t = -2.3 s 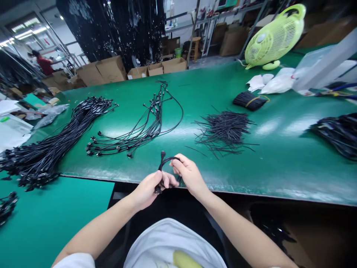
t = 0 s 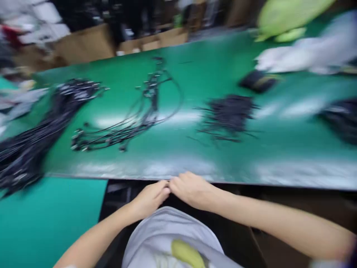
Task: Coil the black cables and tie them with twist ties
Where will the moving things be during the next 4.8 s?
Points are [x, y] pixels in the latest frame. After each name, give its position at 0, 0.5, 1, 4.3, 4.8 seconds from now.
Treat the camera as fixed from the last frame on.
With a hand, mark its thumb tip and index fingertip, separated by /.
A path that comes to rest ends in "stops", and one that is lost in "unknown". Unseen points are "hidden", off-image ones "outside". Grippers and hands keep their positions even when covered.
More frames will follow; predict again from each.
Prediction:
black cable: hidden [167, 168] [163, 163] [160, 167] [166, 158]
left hand: [171, 188]/[174, 194] [166, 173]/[165, 180] [163, 168]/[162, 173] [154, 164]/[167, 171] unknown
right hand: [177, 189]/[179, 194] [241, 133]/[232, 132] [271, 124]/[264, 124] [165, 169]/[164, 174] [163, 174]/[168, 174]

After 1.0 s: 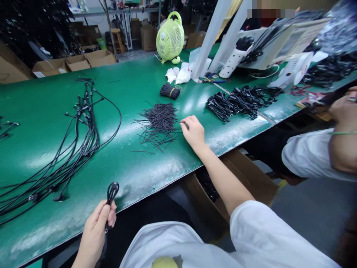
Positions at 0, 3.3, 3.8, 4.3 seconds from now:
black cable: [111, 195] [102, 206] [108, 192] [101, 227]
left hand: [110, 202]/[115, 206] [92, 209]/[115, 204] unknown
right hand: [180, 124]/[178, 124] [107, 207]/[111, 211] [109, 211]/[114, 208] [101, 221]/[107, 220]

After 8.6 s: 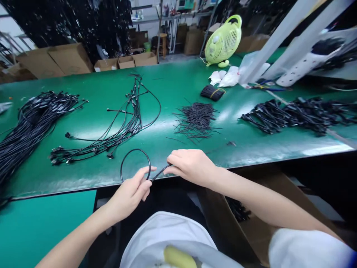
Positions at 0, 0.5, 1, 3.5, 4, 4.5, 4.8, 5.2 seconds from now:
black cable: [146, 160] [136, 143] [153, 174] hidden hidden hidden [159, 181] [157, 175]
left hand: [151, 181]/[156, 184] [105, 148]/[114, 140] [153, 186]/[155, 195] unknown
right hand: [165, 168]/[174, 163] [192, 159]/[185, 150] [156, 178]/[156, 170] unknown

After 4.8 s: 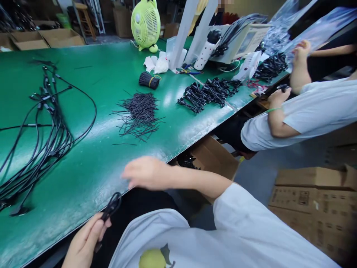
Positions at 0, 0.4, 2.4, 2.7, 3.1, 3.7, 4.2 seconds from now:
black cable: [110, 208] [102, 206] [93, 221] [63, 211] [77, 222] [57, 219] [67, 215]
black twist tie: hidden [161, 119] hidden hidden hidden hidden [75, 220]
left hand: [105, 217]/[110, 222] [101, 210]/[108, 215] [95, 220]/[95, 218] [53, 218]/[69, 196] [71, 220]/[97, 208] [70, 253]/[64, 220] [73, 222]/[87, 202]
right hand: [130, 180]/[127, 174] [163, 118]/[161, 119] unknown

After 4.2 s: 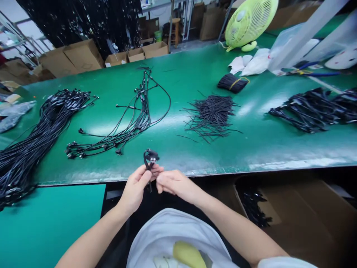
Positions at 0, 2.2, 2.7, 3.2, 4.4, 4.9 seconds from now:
black cable: [150, 165] [298, 107] hidden hidden hidden hidden
black cable: hidden hidden hidden [124, 132] [136, 149] [136, 160]
left hand: [152, 171]/[158, 166] [148, 167]/[151, 163] [93, 147]/[91, 141] [83, 143]/[88, 138] [129, 174]/[133, 176] [73, 171]/[78, 172]
right hand: [159, 174]/[162, 187] [286, 105]/[299, 105] unknown

